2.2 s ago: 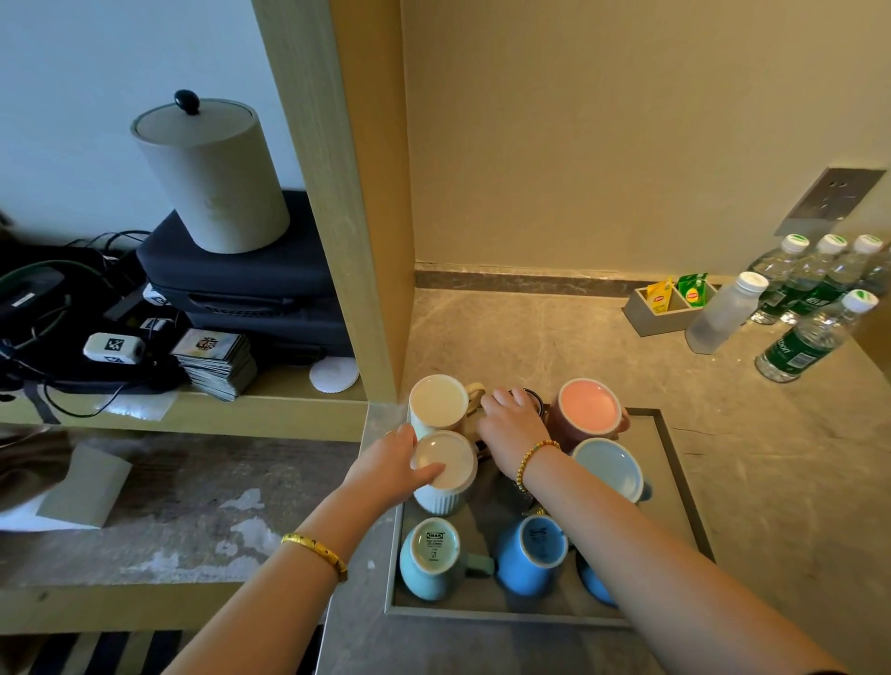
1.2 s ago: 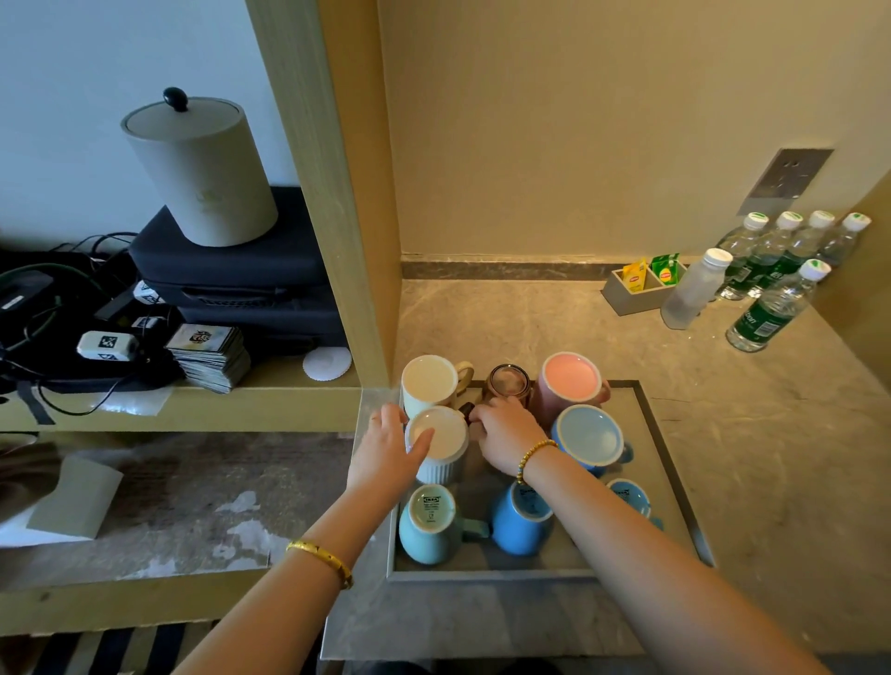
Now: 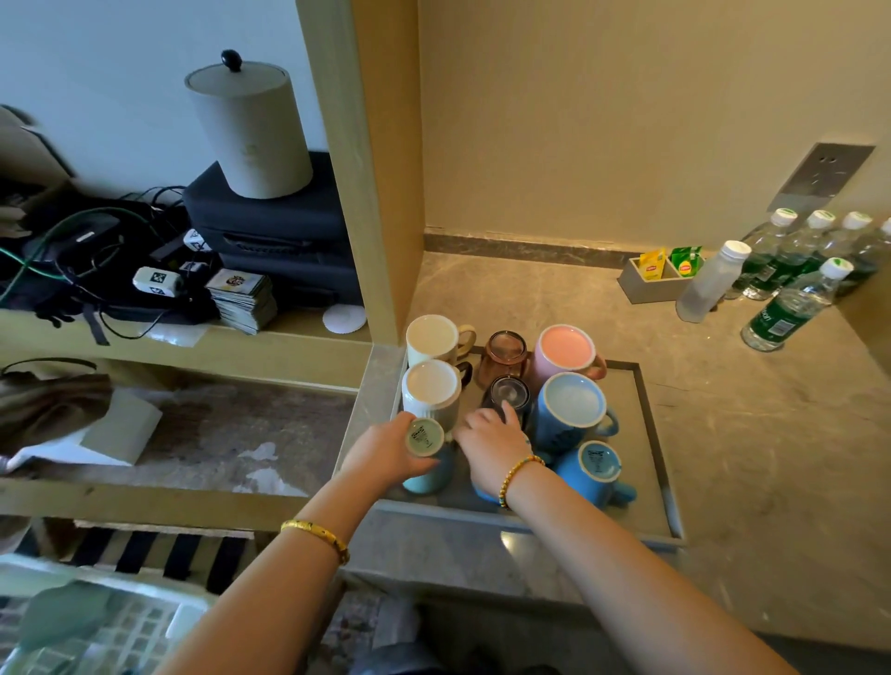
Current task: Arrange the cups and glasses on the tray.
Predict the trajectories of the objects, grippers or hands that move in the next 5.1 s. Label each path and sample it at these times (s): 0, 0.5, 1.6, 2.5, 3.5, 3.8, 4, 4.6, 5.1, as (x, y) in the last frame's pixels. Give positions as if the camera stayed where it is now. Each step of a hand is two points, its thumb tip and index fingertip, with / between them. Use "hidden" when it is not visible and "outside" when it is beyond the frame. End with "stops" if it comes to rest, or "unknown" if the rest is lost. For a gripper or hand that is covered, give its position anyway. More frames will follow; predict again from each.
bright blue tapered mug: (486, 491) (492, 469) stops
smoky grey glass: (507, 398) (507, 398) (507, 398) (499, 397) (551, 309) (648, 332) (662, 353) (632, 383) (629, 378)
left hand: (438, 461)/(419, 426) (443, 457)/(416, 427) (495, 473)/(500, 422) (497, 479)/(501, 429) (521, 415)/(512, 398) (523, 366)/(524, 348) (521, 370)/(517, 327) (522, 370)/(516, 326) (525, 358)/(511, 321)
right hand: (476, 452)/(456, 431) (483, 471)/(505, 422) (561, 405)/(539, 385) (488, 410)/(516, 384) (541, 319)/(571, 301) (635, 332)/(677, 320) (647, 354)/(685, 351) (614, 401)/(636, 379) (605, 394)/(636, 363)

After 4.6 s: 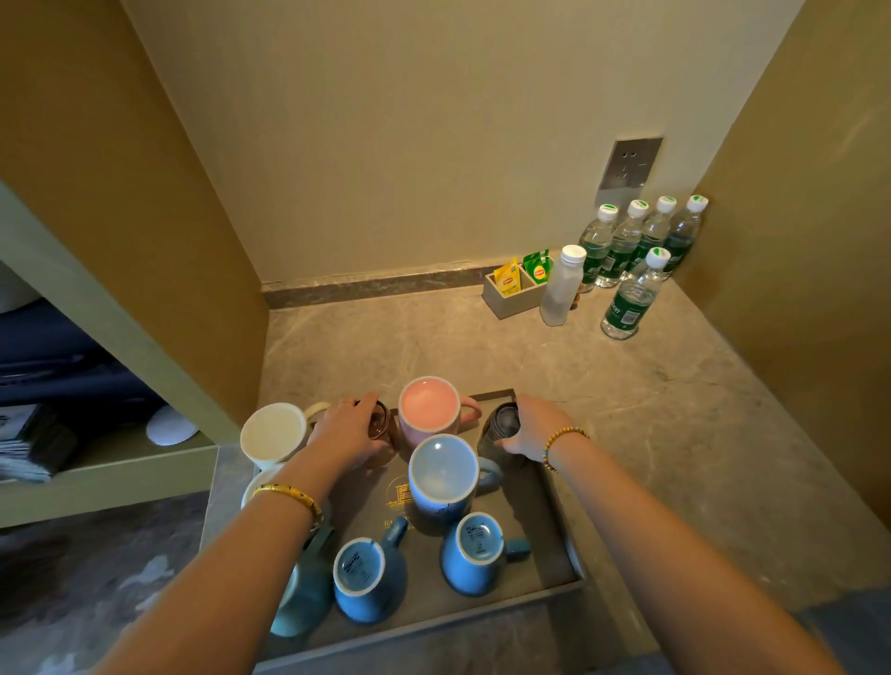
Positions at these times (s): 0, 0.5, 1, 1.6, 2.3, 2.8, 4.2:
amber brown glass: (376, 425) (369, 420) (345, 397) (432, 393) (541, 493) (527, 502) (498, 514)
wide light blue mug: (444, 477) (444, 477) (444, 477) (444, 477) (462, 480) (454, 478) (346, 400)
left hand: (389, 441)/(375, 389) (387, 429)/(366, 388) (352, 390)/(319, 368) (454, 398)/(433, 351) (475, 505)/(475, 434) (441, 517)/(471, 434) (369, 405)/(323, 342)
right hand: (492, 445)/(511, 411) (482, 440)/(507, 394) (428, 402)/(438, 384) (426, 438)/(456, 352) (510, 522)/(551, 467) (497, 530)/(537, 467) (423, 367)/(442, 333)

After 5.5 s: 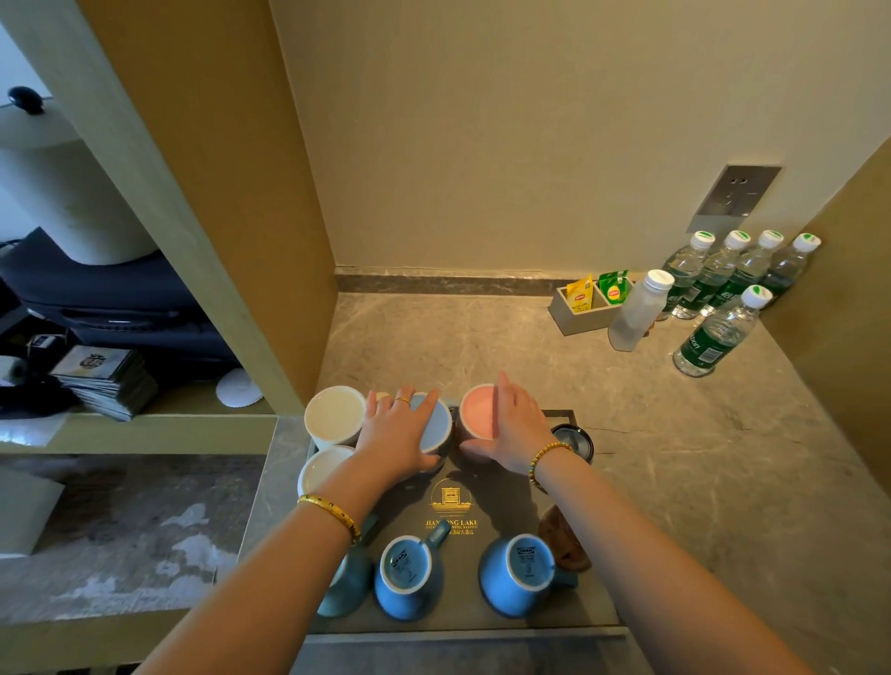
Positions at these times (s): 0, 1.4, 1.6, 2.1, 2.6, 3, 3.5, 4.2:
teal blue tapered mug: (518, 573) (518, 573) (518, 573) (518, 573) (518, 573) (518, 573) (518, 573) (489, 555)
pink mug: (482, 418) (450, 487) (434, 496) (409, 502) (411, 499) (423, 497) stops
left hand: (442, 452)/(434, 382) (439, 570)/(413, 552) (391, 465)/(385, 475) (417, 541)/(427, 445) (414, 523)/(421, 445) (433, 529)/(413, 455) (419, 511)/(404, 447) (429, 469)/(416, 430)
right hand: (461, 445)/(497, 373) (438, 507)/(464, 440) (421, 522)/(444, 451) (395, 544)/(414, 467) (397, 539)/(409, 456) (465, 493)/(461, 514) (464, 510)/(477, 468) (496, 558)/(504, 515)

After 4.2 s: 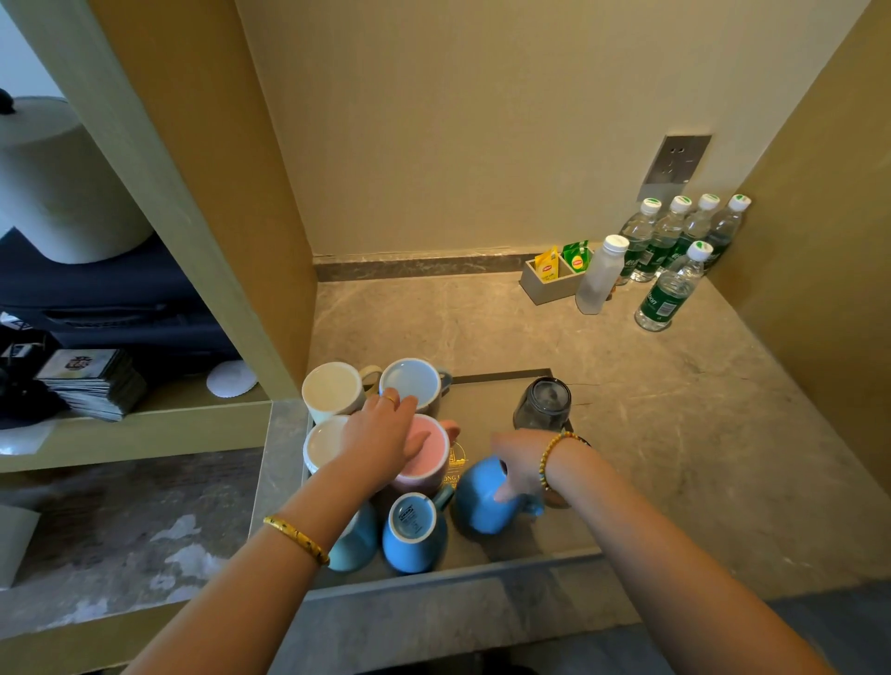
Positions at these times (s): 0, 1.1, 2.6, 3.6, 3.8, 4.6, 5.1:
teal blue tapered mug: (487, 497) (471, 394) (474, 380) (473, 391) stops
left hand: (426, 425)/(410, 393) (436, 400)/(421, 348) (338, 403)/(332, 383) (436, 533)/(412, 495) (436, 532)/(415, 490) (364, 534)/(351, 470) (367, 537)/(350, 469)
right hand: (494, 494)/(497, 460) (483, 395)/(459, 366) (447, 393)/(458, 401) (429, 432)/(448, 450) (434, 439)/(445, 443) (410, 537)/(438, 483) (396, 548)/(421, 491)

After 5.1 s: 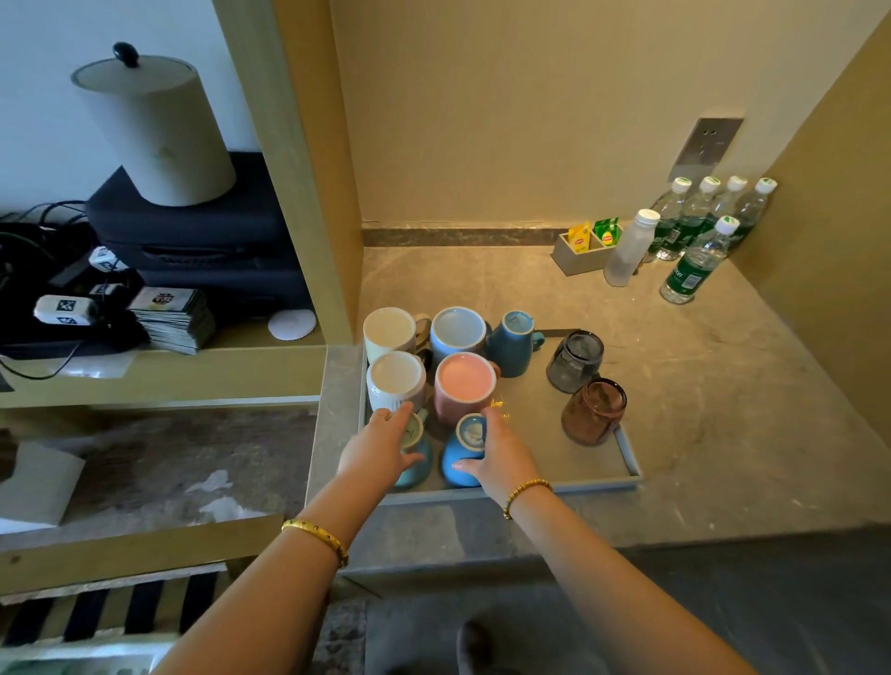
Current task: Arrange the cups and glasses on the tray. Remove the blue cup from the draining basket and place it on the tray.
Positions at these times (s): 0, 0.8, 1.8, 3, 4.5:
teal blue tapered mug: hidden outside outside outside (538, 329)
left hand: (423, 451)/(407, 396) (185, 531)/(190, 503) outside outside (546, 321)/(512, 293)
right hand: (448, 462)/(470, 417) (225, 493)/(215, 488) outside outside (557, 331)/(534, 324)

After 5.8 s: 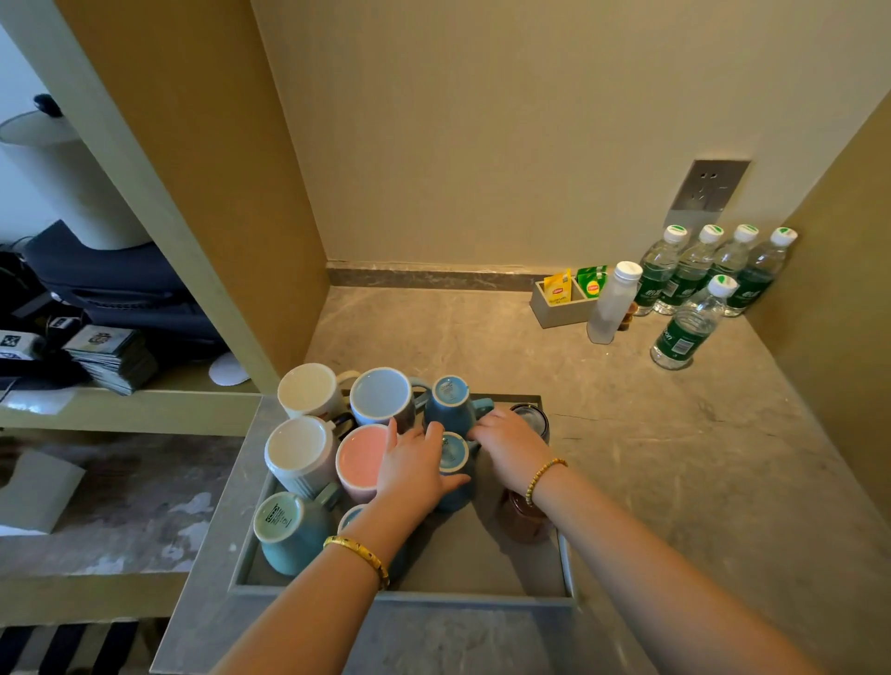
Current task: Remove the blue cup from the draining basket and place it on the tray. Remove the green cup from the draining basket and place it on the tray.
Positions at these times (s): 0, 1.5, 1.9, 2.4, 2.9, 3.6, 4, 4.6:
teal blue tapered mug: (451, 469) (453, 470) (427, 487) (427, 487) hidden hidden hidden hidden
left hand: (468, 469)/(441, 434) (452, 467)/(456, 411) (374, 427)/(379, 400) outside outside outside outside outside
right hand: (482, 442)/(468, 437) (474, 476)/(469, 429) (414, 439)/(406, 411) (35, 609)/(6, 594) outside outside outside outside

